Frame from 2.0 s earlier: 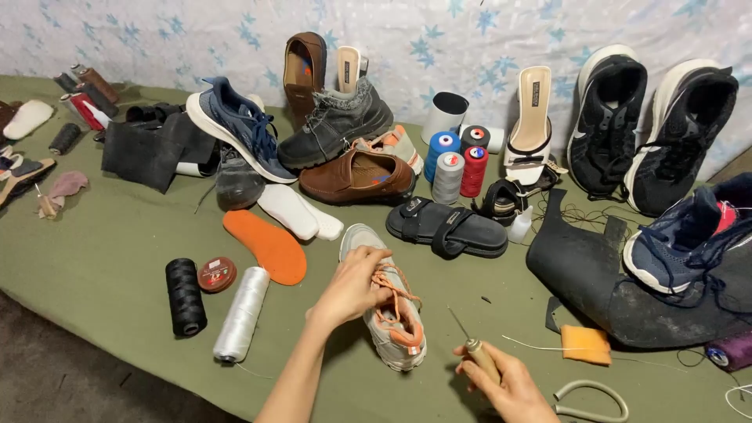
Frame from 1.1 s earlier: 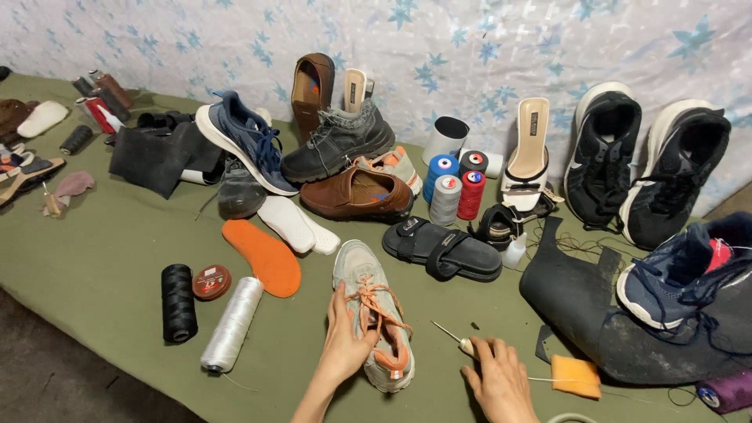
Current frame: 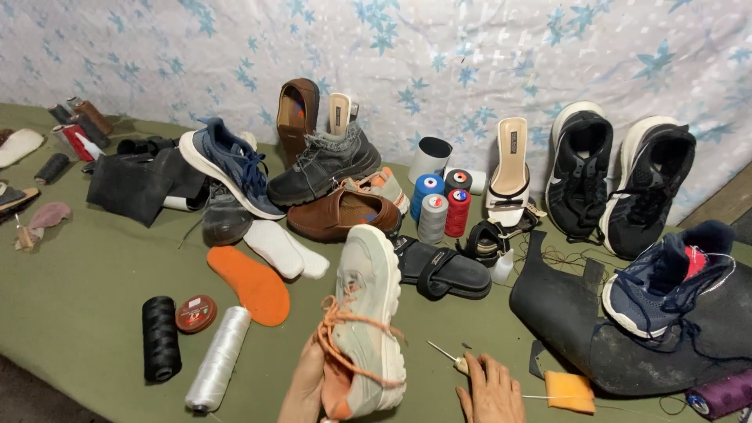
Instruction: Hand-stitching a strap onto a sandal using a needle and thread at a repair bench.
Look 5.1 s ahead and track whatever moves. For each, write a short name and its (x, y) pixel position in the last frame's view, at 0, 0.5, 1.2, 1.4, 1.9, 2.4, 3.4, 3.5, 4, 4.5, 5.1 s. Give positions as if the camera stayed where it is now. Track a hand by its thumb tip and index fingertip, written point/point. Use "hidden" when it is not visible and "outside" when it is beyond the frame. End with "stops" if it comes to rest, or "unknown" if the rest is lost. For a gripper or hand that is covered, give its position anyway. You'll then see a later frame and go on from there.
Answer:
light gray sneaker with orange laces: (363, 323) (295, 219) (304, 229) (305, 233) (305, 239) stops
stitching awl with wooden handle: (461, 364) (456, 365) (455, 366) (457, 364) (520, 379) (504, 388) (525, 394) (524, 398) (530, 408) (512, 388) (512, 392)
black two-strap sandal: (439, 269) (439, 269) (439, 269) (439, 269) (429, 268) (445, 281) (450, 368) (450, 373) (450, 371) (442, 372) (440, 373)
left hand: (339, 334)/(342, 315) (286, 260)/(276, 222) (286, 244)/(284, 221) (274, 230)/(244, 211) (428, 270)/(423, 256) (421, 276)/(416, 263) (459, 404)/outside (461, 406)/outside (466, 394)/(466, 395) (461, 399)/(468, 395) (461, 403)/(469, 400)
right hand: (458, 391)/(468, 356) (456, 396)/(464, 358) (453, 395)/(464, 356) (459, 383)/(464, 357) (522, 389)/(514, 381) (508, 401)/(494, 395) (516, 393)/(506, 389) (515, 395)/(513, 382) (509, 395)/(524, 387) (492, 384)/(494, 364) (491, 390)/(492, 368)

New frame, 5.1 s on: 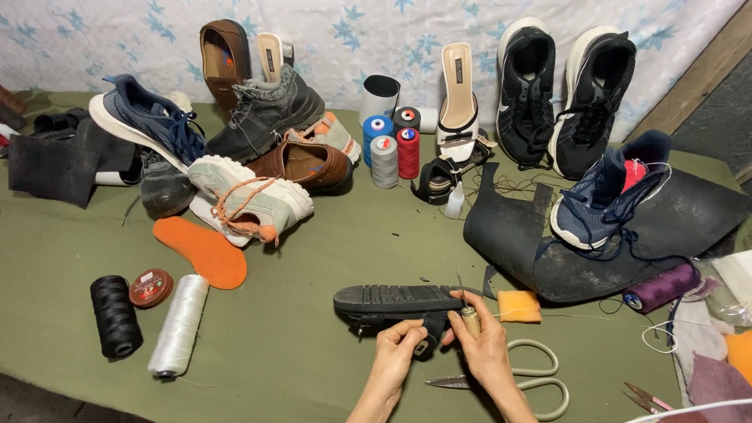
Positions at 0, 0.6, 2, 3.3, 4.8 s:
stitching awl with wooden handle: (469, 314) (468, 314) (470, 296) stops
left hand: (424, 331)/(431, 327) (424, 321)/(429, 327) (422, 301)/(429, 310) (399, 296)/(411, 320) (373, 307)/(377, 307)
right hand: (450, 314)/(451, 295) (449, 315)/(450, 293) (449, 295)/(446, 285) stops

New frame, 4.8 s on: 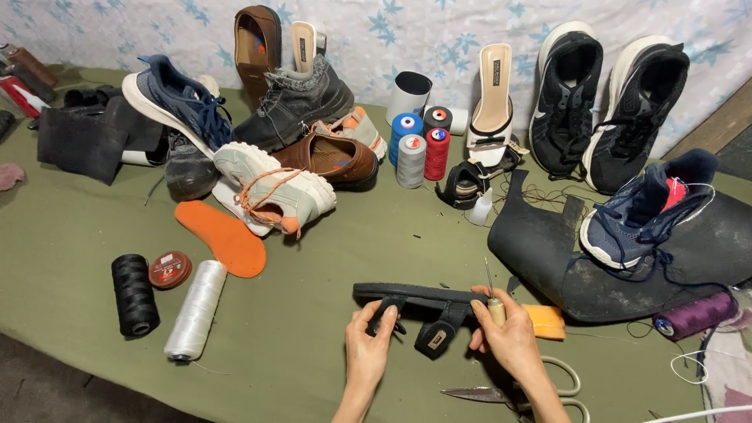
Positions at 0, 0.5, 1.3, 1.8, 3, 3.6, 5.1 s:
stitching awl with wooden handle: (495, 305) (495, 304) (496, 301) (496, 297) (497, 293) stops
left hand: (393, 308)/(397, 309) (391, 334)/(400, 342) (380, 332)/(391, 322) (360, 334)/(367, 327) (378, 315)/(380, 301) (385, 300)/(384, 298) (386, 291)/(381, 294)
right hand: (473, 304)/(469, 294) (473, 302)/(469, 293) (474, 299)/(470, 290) (474, 295)/(470, 287) (474, 290)/(470, 285) stops

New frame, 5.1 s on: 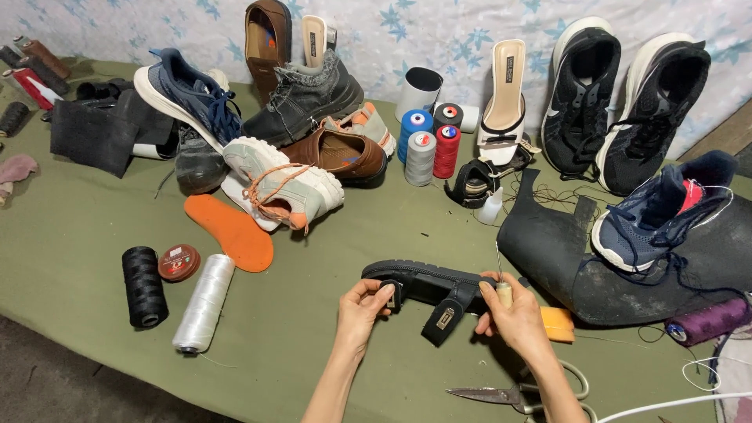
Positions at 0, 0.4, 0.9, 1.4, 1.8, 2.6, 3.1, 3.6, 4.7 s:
left hand: (392, 287)/(387, 290) (394, 284)/(386, 288) (394, 283)/(394, 293) (390, 282)/(399, 299) (387, 297)/(405, 296) (393, 298)/(400, 300) (389, 297)/(389, 312) (389, 301)/(386, 299) (399, 301)/(403, 297)

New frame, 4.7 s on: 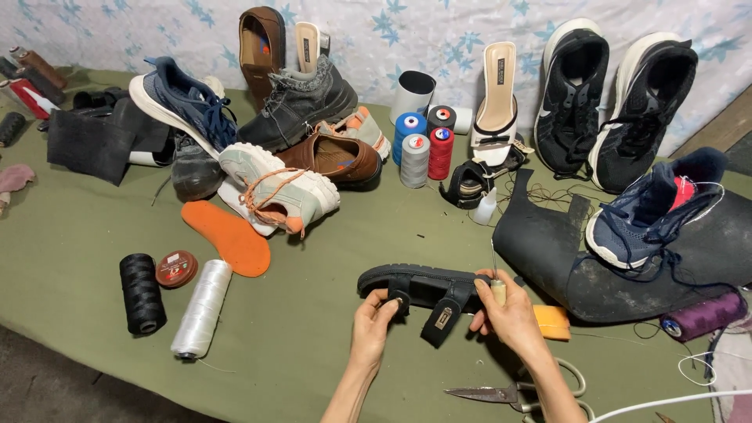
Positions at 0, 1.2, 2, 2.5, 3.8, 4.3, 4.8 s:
stitching awl with wooden handle: (497, 287) (497, 292) (522, 306) (539, 321) (451, 319) (447, 311) (443, 295)
black two-strap sandal: (424, 288) (428, 297) (433, 306) (414, 274) (395, 279) (395, 276) (391, 281)
left hand: (395, 301)/(399, 297) (385, 306)/(388, 298) (451, 312)/(454, 325) (385, 263)/(398, 276) (417, 283)/(408, 293) (424, 274)/(416, 248) (416, 265)/(412, 247)
right hand: (476, 282)/(473, 281) (490, 294)/(491, 275) (506, 306)/(505, 289) (519, 320)/(520, 301) (445, 321)/(437, 335) (444, 313)/(432, 322) (436, 298)/(440, 307)

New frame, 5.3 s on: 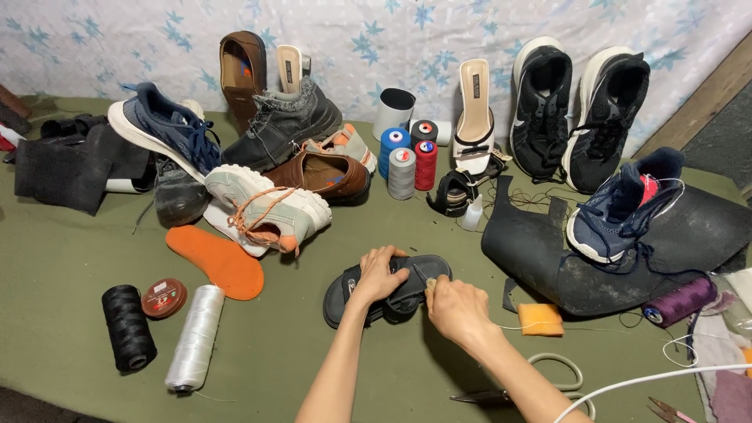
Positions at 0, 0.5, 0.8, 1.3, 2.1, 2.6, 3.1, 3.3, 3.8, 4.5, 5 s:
stitching awl with wooden handle: (431, 286) (428, 277) (428, 273) (424, 268) (423, 272) (424, 274) (427, 273) (426, 274) (425, 271) (430, 281) (429, 277)
left hand: (407, 274)/(403, 259) (407, 275)/(402, 259) (408, 274)/(402, 259) (407, 273)/(403, 258) (407, 272)/(403, 258) (408, 272)/(403, 258) (406, 273)/(400, 258) (407, 273)/(400, 257) (405, 268)/(401, 258) (399, 257)/(401, 254) (400, 255)/(401, 253)
right hand: (429, 288)/(444, 295) (432, 284)/(444, 289) (437, 279)/(446, 285) (432, 273)/(440, 280) (430, 275)/(438, 284) (429, 269)/(435, 290) (427, 267)/(438, 286) (425, 272)/(437, 290) (432, 272)/(432, 292) (433, 285)/(447, 293) (429, 278)/(444, 289)

